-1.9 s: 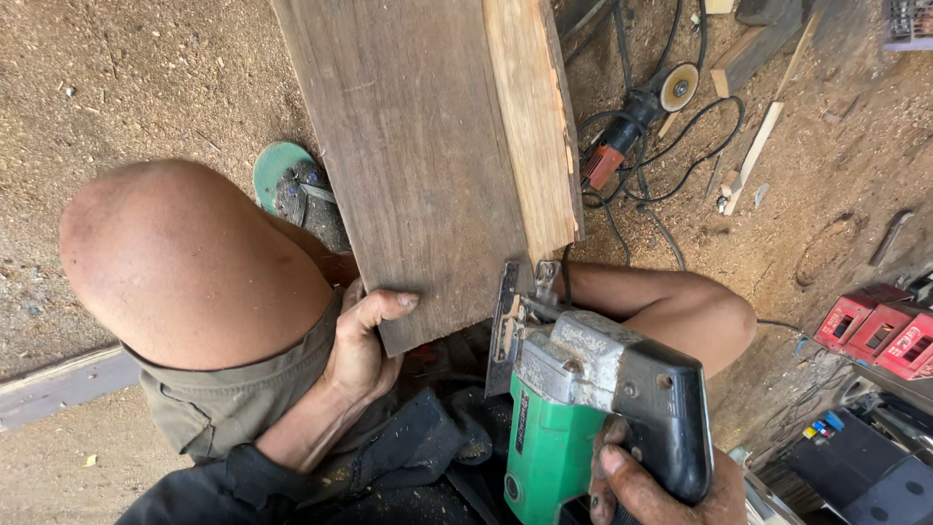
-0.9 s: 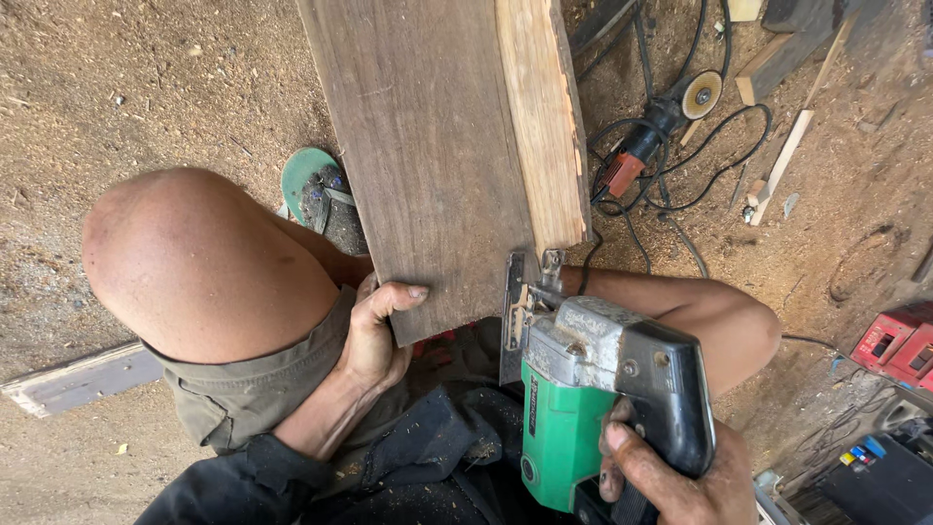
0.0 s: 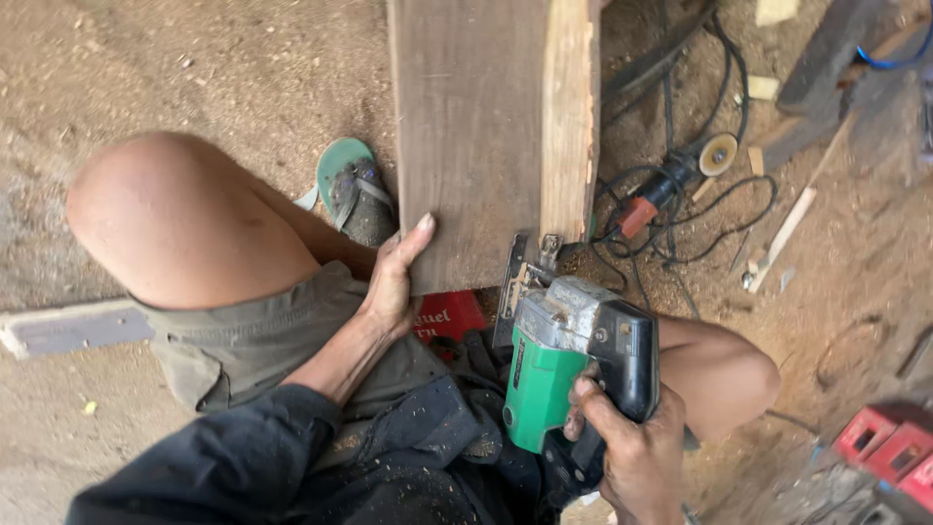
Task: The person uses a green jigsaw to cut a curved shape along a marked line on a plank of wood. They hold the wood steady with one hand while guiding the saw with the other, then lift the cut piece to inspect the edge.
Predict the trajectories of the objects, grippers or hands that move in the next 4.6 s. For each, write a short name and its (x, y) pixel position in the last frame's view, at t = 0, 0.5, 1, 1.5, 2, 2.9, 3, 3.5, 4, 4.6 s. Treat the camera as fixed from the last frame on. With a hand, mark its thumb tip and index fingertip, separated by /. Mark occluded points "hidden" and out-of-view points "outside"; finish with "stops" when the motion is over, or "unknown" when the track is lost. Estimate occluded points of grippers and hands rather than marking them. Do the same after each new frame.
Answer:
green jigsaw: (569, 357) (562, 347) (562, 340) (567, 331) (571, 326) (574, 321) (574, 321) (576, 314) (577, 308) (580, 303)
wide wooden plank with a marked curve: (488, 109) (491, 97) (489, 94) (488, 93) (493, 90) stops
right hand: (583, 383)/(585, 371) (574, 371)/(573, 363) (575, 363)/(575, 355) (581, 358)/(581, 348) (586, 354)/(587, 344) (589, 351)/(589, 341) (589, 351)/(589, 340) (590, 347)/(591, 336) (592, 341)/(594, 329) (594, 335)/(597, 322)

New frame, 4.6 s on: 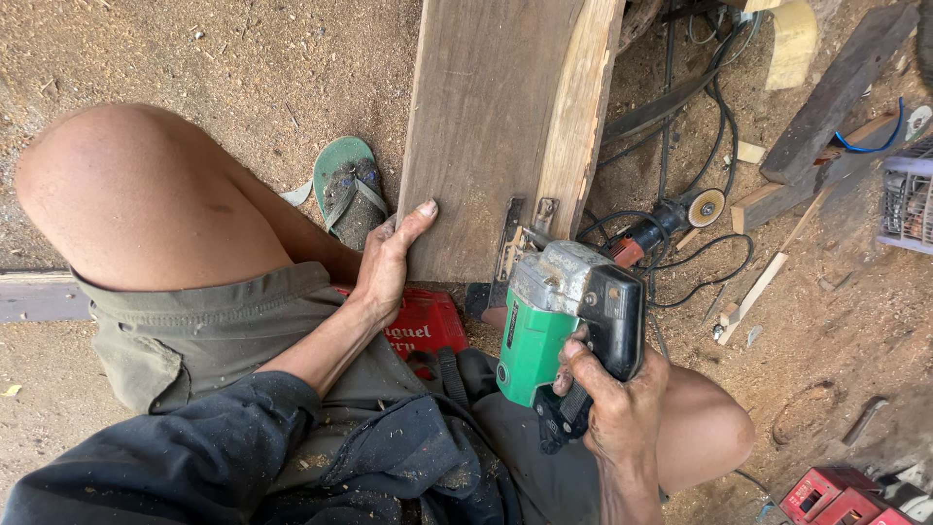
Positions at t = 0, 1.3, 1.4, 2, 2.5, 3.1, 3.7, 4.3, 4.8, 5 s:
green jigsaw: (560, 316) (563, 302) (563, 301) (564, 294) (564, 288) (568, 278) (566, 272) (568, 259) stops
wide wooden plank with a marked curve: (504, 96) (507, 92) (508, 93) (507, 82) (507, 81) (510, 76) (508, 74) (510, 63) stops
right hand: (570, 350)/(574, 337) (575, 336)/(577, 322) (576, 336)/(577, 321) (578, 327)/(580, 311) (578, 322)/(580, 310) (582, 312)/(582, 301) (583, 304)/(582, 292) (583, 294)/(583, 282) (586, 286)/(586, 275) (586, 286)/(587, 273)

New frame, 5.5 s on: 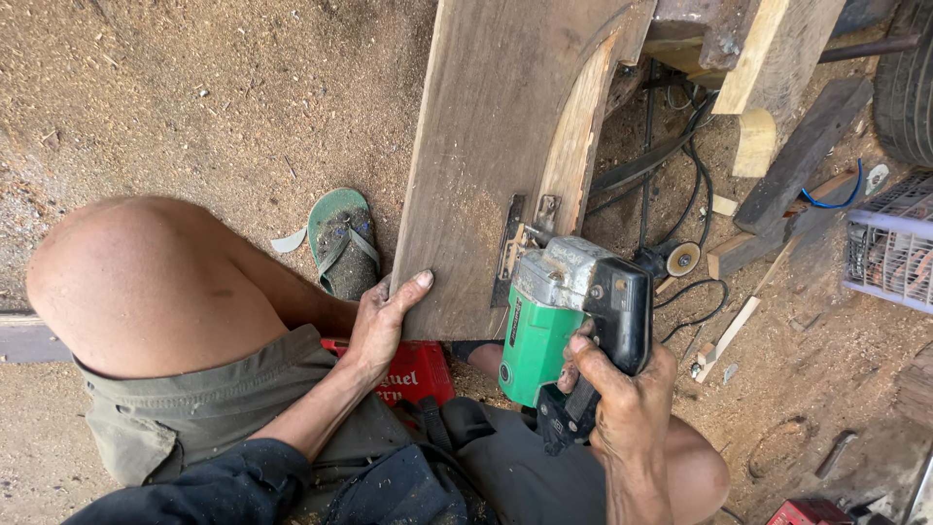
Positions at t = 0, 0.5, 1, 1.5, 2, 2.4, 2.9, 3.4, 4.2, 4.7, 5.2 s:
green jigsaw: (564, 312) (567, 310) (566, 304) (560, 304) (557, 334) (568, 332) (570, 378) (586, 357) (553, 359) (540, 358) (542, 350)
wide wooden plank with a marked curve: (507, 124) (511, 123) (509, 121) (521, 98) (548, 51) outside (519, 149) (496, 206) (500, 154) stops
left hand: (422, 280)/(424, 278) (423, 282)/(421, 278) (422, 281)/(423, 277) (422, 284)/(422, 277) (426, 230)/(406, 227) (429, 284)/(409, 271) (447, 302)/(413, 289) (445, 264)/(410, 248) (432, 243)/(408, 246) (435, 240)/(415, 248) (434, 234)/(419, 244)
right hand: (577, 346)/(579, 333) (580, 341)/(583, 327) (581, 333)/(582, 320) (581, 330)/(582, 317) (575, 328)/(577, 313) (574, 328)/(574, 317) (584, 388)/(582, 379) (586, 360)/(586, 350) (561, 385)/(560, 377) (555, 388)/(554, 379) (552, 376)/(553, 370)

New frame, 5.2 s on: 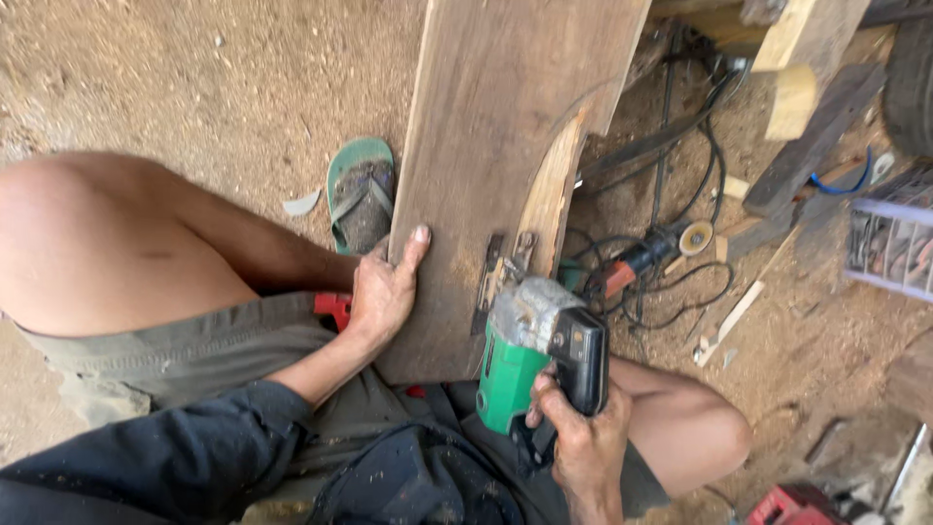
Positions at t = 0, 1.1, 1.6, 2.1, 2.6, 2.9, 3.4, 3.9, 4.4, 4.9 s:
green jigsaw: (532, 351) (533, 318) (542, 317) (538, 314) (539, 303) (539, 301) (540, 294) (542, 290) (540, 284) (541, 275)
wide wooden plank with a marked curve: (499, 146) (509, 73) (503, 100) (506, 117) (501, 114) (503, 113) (505, 114) (502, 114) stops
right hand: (542, 378)/(543, 372) (539, 345)/(537, 341) (543, 344)/(543, 338) (544, 335)/(546, 328) (548, 328)/(549, 319) (548, 324)/(549, 315) (548, 319)/(550, 309) (551, 314)/(553, 304) (549, 309)/(551, 299) (549, 301)/(552, 291)

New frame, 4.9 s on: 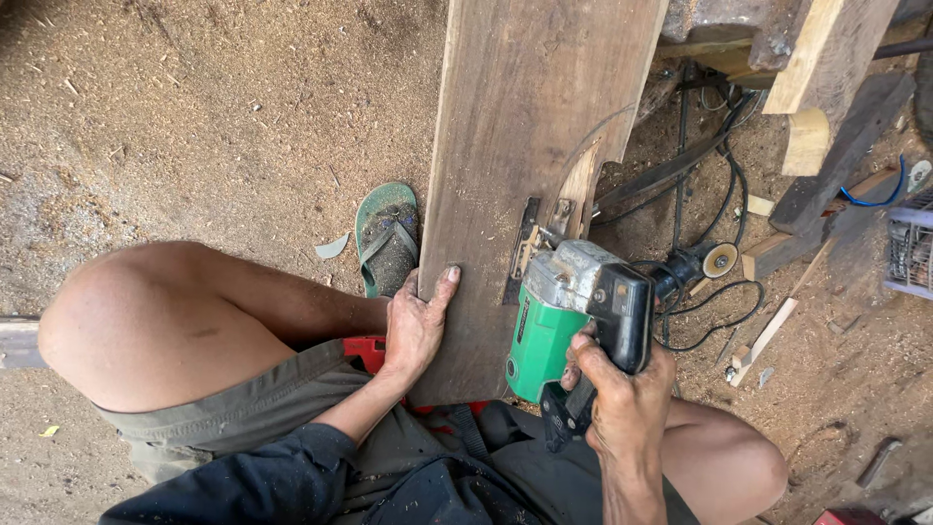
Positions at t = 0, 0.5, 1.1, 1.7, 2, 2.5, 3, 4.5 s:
green jigsaw: (571, 316) (570, 309) (574, 298) (576, 289) (577, 284) (580, 280) (582, 273) (591, 242)
wide wooden plank with a marked curve: (525, 153) (524, 151) (524, 151) (528, 148) (524, 151) (522, 150) (521, 151) (515, 134)
left hand: (455, 272)/(439, 271) (461, 279)/(438, 273) (464, 283)/(439, 273) (465, 285)/(440, 278) (465, 286)/(440, 280) (465, 289)/(440, 283) (465, 292)/(439, 285) (468, 307)/(443, 280)
right hand: (580, 342)/(583, 333) (580, 334)/(580, 326) (584, 323)/(585, 313) (588, 310)/(589, 302) (587, 306)/(590, 297) (589, 303)/(590, 293) (592, 296)/(597, 285) (597, 267)/(600, 258)

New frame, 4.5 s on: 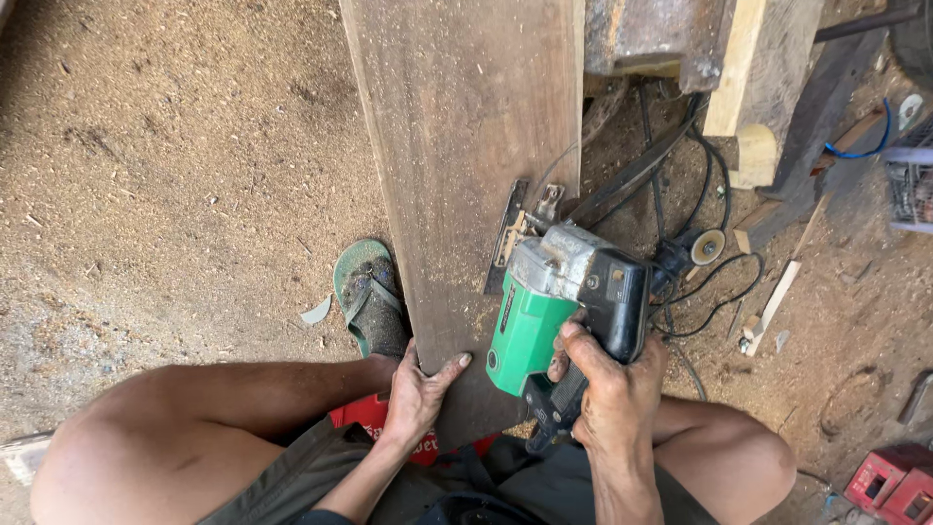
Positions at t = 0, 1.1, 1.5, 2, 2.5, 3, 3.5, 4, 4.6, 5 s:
green jigsaw: (560, 303) (558, 292) (559, 285) (559, 276) (561, 257) (569, 256) (572, 254) (573, 248) (585, 238) (584, 229)
wide wooden plank with a marked curve: (477, 175) (472, 167) (468, 162) (458, 151) (468, 128) (463, 119) (453, 122) (447, 117) (446, 107) (440, 100)
left hand: (464, 360)/(439, 331) (464, 358)/(439, 329) (464, 356)/(442, 329) (463, 357)/(440, 332) (440, 277)/(415, 258) (463, 276)/(433, 250) (463, 282)/(431, 255) (462, 282)/(428, 256) (462, 283)/(427, 259) (454, 285)/(422, 259)
right hand: (570, 329)/(571, 318) (567, 321)/(568, 312) (568, 310)/(568, 302) (569, 296)/(570, 288) (566, 281)/(569, 273) (579, 277)/(580, 272) (582, 274)/(586, 266) (582, 268)/(586, 258) (589, 258)/(596, 250) (593, 249)/(599, 243)

